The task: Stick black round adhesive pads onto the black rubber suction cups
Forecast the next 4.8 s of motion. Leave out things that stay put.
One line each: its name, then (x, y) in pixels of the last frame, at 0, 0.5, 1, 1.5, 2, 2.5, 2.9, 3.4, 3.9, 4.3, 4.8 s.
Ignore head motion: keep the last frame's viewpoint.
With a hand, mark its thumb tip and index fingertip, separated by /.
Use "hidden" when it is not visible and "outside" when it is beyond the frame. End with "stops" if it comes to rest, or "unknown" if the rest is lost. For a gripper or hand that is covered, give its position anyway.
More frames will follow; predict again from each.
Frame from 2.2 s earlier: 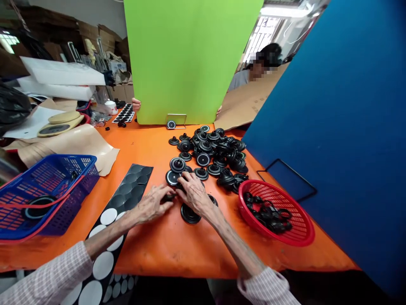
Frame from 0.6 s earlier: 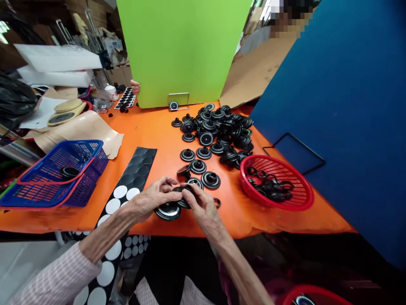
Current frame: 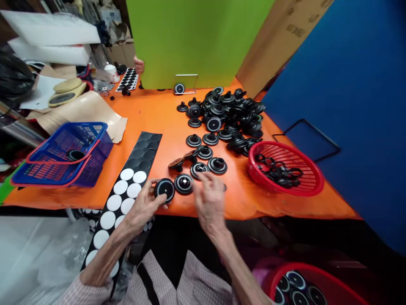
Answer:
black rubber suction cup: (164, 190) (159, 183) (168, 194) (169, 195) (169, 194) (164, 191) (163, 193) (158, 194) (156, 200) (162, 198) (162, 198)
small black ring: (224, 187) (216, 187) (174, 199) (173, 200) hidden hidden hidden hidden (161, 206) (161, 204) hidden
left hand: (169, 194)/(165, 187) (157, 187)/(162, 180) (168, 189)/(169, 193) (167, 191)/(169, 194) (172, 198)/(169, 192) (161, 201)/(160, 189) (160, 205)/(158, 189) (158, 201)/(157, 193) (153, 192)/(159, 194) (157, 195)/(163, 191) (159, 203)/(163, 192)
right hand: (186, 182)/(188, 172) (217, 191)/(213, 183) (178, 205)/(177, 193) (177, 204)/(176, 192) (177, 203)/(181, 185) (164, 200)/(171, 184) (162, 203)/(167, 189) (162, 202)/(166, 183) (167, 211)/(160, 194) (165, 207)/(163, 196) (167, 207)/(172, 187)

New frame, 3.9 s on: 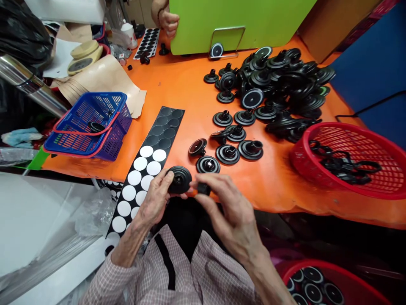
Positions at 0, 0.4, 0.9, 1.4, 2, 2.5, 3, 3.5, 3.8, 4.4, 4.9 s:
black rubber suction cup: (179, 180) (184, 180) (183, 181) (180, 169) (173, 145) stops
black rubber suction cup: (208, 166) (208, 166) (208, 166) (208, 166) (194, 167) (193, 169) (193, 174) (202, 178) (200, 177) (200, 175) (193, 171)
small black ring: hidden hidden hidden hidden hidden hidden (242, 175) (216, 183) hidden hidden hidden
left hand: (179, 171)/(184, 174) (184, 175)/(189, 171) (188, 183)/(189, 172) (186, 172)/(184, 161) (203, 164)/(201, 163) (197, 164)/(198, 164) (198, 170)/(198, 170) (206, 177)/(208, 173) (211, 184)/(207, 172) (206, 186)/(204, 168) (198, 176)/(195, 164)
right hand: (197, 193)/(192, 174) (192, 189)/(192, 177) (195, 189)/(200, 168) (199, 178)/(209, 159) (270, 158)/(261, 147) (316, 150)/(323, 146) (242, 181)/(239, 169) (213, 188)/(214, 178) (216, 189)/(217, 171) (208, 186)/(204, 172) (206, 171)/(200, 163)

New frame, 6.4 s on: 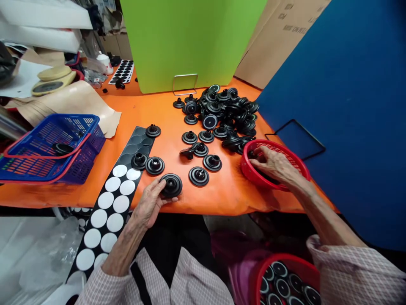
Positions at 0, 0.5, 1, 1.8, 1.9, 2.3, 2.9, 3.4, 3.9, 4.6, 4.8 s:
black rubber suction cup: (170, 186) (177, 188) (178, 188) (168, 160) (160, 164) stops
black rubber suction cup: (199, 176) (199, 176) (199, 176) (199, 176) (199, 176) (197, 177) (181, 187) (176, 187) (182, 189) (181, 188) (183, 170)
small black ring: (252, 156) (189, 188) hidden hidden hidden hidden hidden hidden hidden hidden hidden
small black ring: hidden hidden hidden hidden hidden (266, 166) (211, 188) (214, 184) (192, 192) hidden hidden
left hand: (170, 180)/(172, 181) (179, 184)/(177, 182) (182, 190)/(181, 182) (181, 163)/(171, 154) (197, 171)/(190, 162) (202, 179)/(198, 169) (179, 187)/(176, 177) (178, 187)/(177, 180) (187, 192)/(183, 180) (189, 192)/(187, 181) (188, 171)/(181, 162)
right hand: (253, 159)/(254, 157) (189, 193)/(185, 184) (186, 193)/(187, 181) (258, 168)/(257, 168) (258, 171)/(257, 171) (265, 167)/(259, 168) (212, 189)/(207, 188) (213, 188)/(209, 184) (191, 197)/(189, 187) (187, 192)/(187, 188) (219, 173)/(218, 164)

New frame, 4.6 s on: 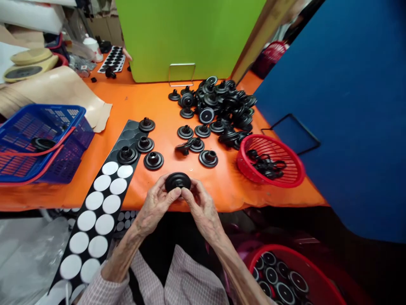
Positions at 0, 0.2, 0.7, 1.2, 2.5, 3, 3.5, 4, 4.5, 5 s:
black rubber suction cup: (178, 183) (179, 165) (181, 143) stops
black rubber suction cup: (208, 158) (208, 158) (216, 154) (203, 174) (176, 155) stops
black rubber suction cup: (183, 149) (183, 149) (183, 149) (183, 149) (177, 186) (179, 184) (180, 186) (172, 166) (170, 159) (166, 159)
black rubber suction cup: (196, 145) (196, 145) (196, 145) (196, 145) (196, 145) (196, 145) (196, 145) (196, 145) (202, 160) (178, 177)
small black ring: hidden hidden hidden (256, 150) (212, 179) (191, 189) hidden hidden hidden hidden
left hand: (187, 186)/(185, 175) (187, 164)/(179, 155) (217, 160)/(214, 148) (213, 171)/(203, 164) (176, 179)/(178, 183) (182, 183)/(181, 177) (186, 192)/(184, 179) (173, 163)/(166, 156) (174, 170)/(169, 167) (176, 170)/(176, 170)
right hand: (186, 186)/(185, 182) (220, 167)/(218, 157) (258, 152)/(255, 152) (250, 155)/(248, 147) (211, 183)/(209, 174) (189, 195)/(189, 185) (187, 192)/(188, 181) (196, 153)/(197, 147) (205, 159)/(204, 157) (265, 153)/(260, 153)

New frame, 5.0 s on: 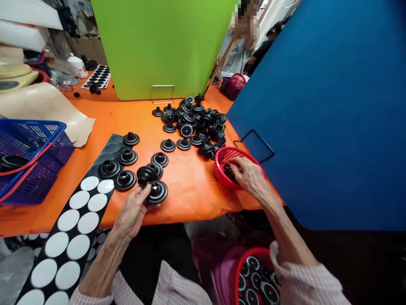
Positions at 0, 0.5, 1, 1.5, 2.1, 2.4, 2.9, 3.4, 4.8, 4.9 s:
black rubber suction cup: (156, 192) (153, 198) (153, 202) (157, 201) (162, 198) (152, 167) stops
black rubber suction cup: (168, 146) (168, 146) (168, 146) (168, 146) (168, 146) (167, 146) (161, 187) (159, 193) (158, 197) (156, 197)
small black ring: hidden hidden (178, 196) (167, 207) hidden hidden hidden hidden hidden hidden
left hand: (153, 185)/(154, 185) (150, 190)/(152, 189) (156, 196)/(158, 195) (162, 200)/(163, 193) (164, 196)/(165, 189) (156, 170)/(146, 165) (163, 184)/(168, 180) (156, 187)/(161, 187) (164, 198)/(164, 190) (165, 200)/(163, 192)
right hand: (228, 165)/(224, 165) (210, 170)/(210, 171) (178, 201)/(176, 194) (166, 210)/(161, 196) (169, 199)/(168, 192) (168, 144)/(167, 142) (173, 183)/(172, 176) (225, 165)/(229, 170) (168, 206)/(163, 195) (168, 206)/(164, 191)

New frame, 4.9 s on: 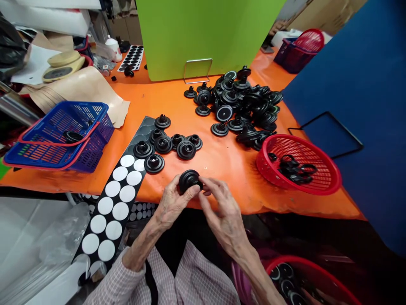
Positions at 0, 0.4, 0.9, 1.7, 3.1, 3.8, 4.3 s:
black rubber suction cup: (190, 182) (196, 180) (197, 177) (180, 160) stops
black rubber suction cup: (219, 129) (219, 129) (219, 129) (218, 128) (192, 182) stops
small black ring: hidden hidden hidden hidden (253, 162) (214, 185) (201, 187)
left hand: (200, 186)/(197, 178) (201, 190)/(200, 179) (204, 193)/(196, 175) (183, 161)/(171, 150) (193, 175)/(197, 179) (191, 179)/(194, 180) (197, 184)/(198, 180)
right hand: (203, 193)/(199, 177) (200, 187)/(199, 186) (206, 184)/(202, 175) (218, 128)/(219, 120) (242, 174)/(239, 170) (213, 190)/(211, 183) (200, 194)/(197, 181)

